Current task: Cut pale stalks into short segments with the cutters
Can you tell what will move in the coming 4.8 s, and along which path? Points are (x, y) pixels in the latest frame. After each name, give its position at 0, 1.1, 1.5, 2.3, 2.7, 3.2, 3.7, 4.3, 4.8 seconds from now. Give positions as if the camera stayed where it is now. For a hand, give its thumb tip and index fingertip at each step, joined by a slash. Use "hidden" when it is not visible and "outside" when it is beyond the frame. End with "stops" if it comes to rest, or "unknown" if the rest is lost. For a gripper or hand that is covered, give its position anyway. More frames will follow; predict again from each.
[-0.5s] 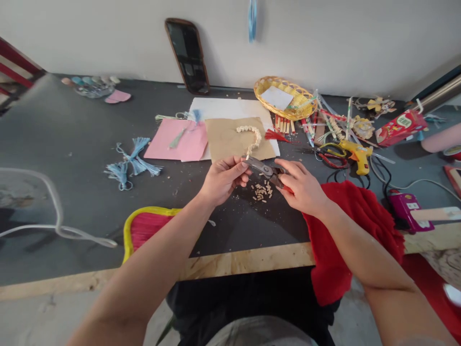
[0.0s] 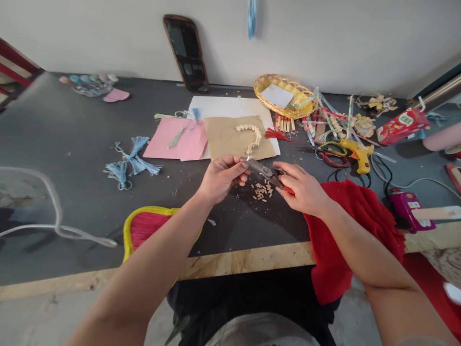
left hand: (250, 164)/(246, 168) (253, 166)/(248, 169) (253, 169)/(248, 173) (254, 170)/(248, 174) (253, 174)/(248, 177) (254, 175)/(248, 179) (254, 172)/(248, 176) stops
right hand: (281, 188)/(278, 189) (278, 186)/(275, 172) (278, 187)/(274, 171) (279, 188)/(275, 171) (280, 190)/(274, 175) (279, 191)/(274, 174) (279, 190)/(275, 175) (277, 189)/(273, 168) (278, 188)/(280, 176)

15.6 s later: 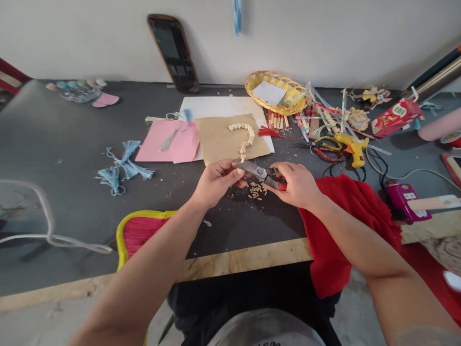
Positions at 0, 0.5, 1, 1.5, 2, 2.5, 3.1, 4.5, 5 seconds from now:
red-handled metal cutters: (267, 178) (266, 180) (273, 168) (282, 159) stops
small pale stalk piece: (242, 161) (241, 165) (239, 165) (238, 162) (235, 162) (234, 160) (245, 171) hidden (244, 170)
short thin pale stalk segment: hidden hidden hidden hidden hidden hidden (266, 162) (257, 194) (267, 181)
left hand: (248, 172)/(247, 173) (247, 174)/(246, 178) (245, 168)/(246, 173) (244, 165)/(246, 166) (242, 166)/(244, 166) (240, 163)/(244, 166) (251, 175)/(247, 175) (259, 197)/(261, 199) (247, 173)/(244, 173)
right hand: (266, 186)/(271, 170) (265, 190)/(270, 176) (272, 178)/(278, 164) (281, 171)/(289, 152) (286, 127)/(278, 120) (280, 115)/(280, 119) (259, 172)/(258, 173) (259, 194)/(259, 195) (270, 179)/(267, 184)

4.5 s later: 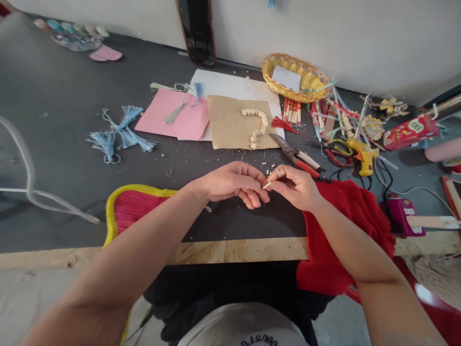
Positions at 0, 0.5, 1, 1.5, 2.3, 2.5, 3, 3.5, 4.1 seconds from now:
small pale stalk piece: hidden (256, 159) (254, 154) (257, 159) (253, 148) (253, 149) (261, 163) (269, 174) (254, 151)
short thin pale stalk segment: (267, 185) (275, 175) hidden hidden hidden hidden (273, 167) hidden hidden
left hand: (270, 189)/(270, 192) (259, 162)/(255, 162) (258, 158)/(254, 158) (262, 163)/(256, 163) (257, 153)/(252, 153) (257, 154)/(253, 150) (266, 169)/(263, 160) (272, 177)/(267, 172) (257, 155)/(257, 148)
right hand: (269, 186)/(268, 187) (278, 174)/(274, 178) (279, 170)/(271, 171) (273, 174)/(271, 176) (275, 167)/(270, 167) (277, 166)/(273, 168) (276, 166)/(274, 166) (272, 173)/(269, 172) (271, 162)/(264, 162)

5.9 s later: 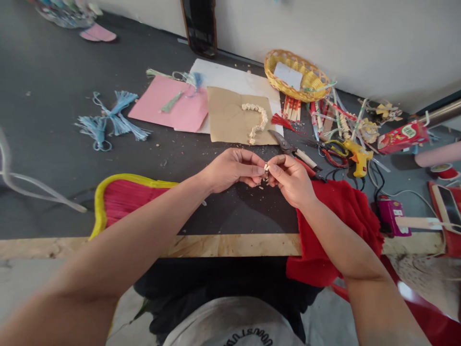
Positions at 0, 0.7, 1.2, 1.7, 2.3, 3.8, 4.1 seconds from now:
small pale stalk piece: (266, 167) (266, 171) (267, 168) (266, 167) (266, 167) (260, 155) (258, 151)
left hand: (270, 172)/(266, 170) (271, 175)/(265, 177) (270, 173)/(266, 174) (271, 172)/(266, 172) (271, 172)/(266, 174) (266, 159)/(261, 161) (263, 154)/(258, 157)
right hand: (269, 166)/(269, 167) (268, 170)/(266, 168) (268, 167)/(267, 166) (268, 166)/(266, 164) (269, 166)/(266, 164) (300, 153)/(295, 151) (297, 157)/(301, 157)

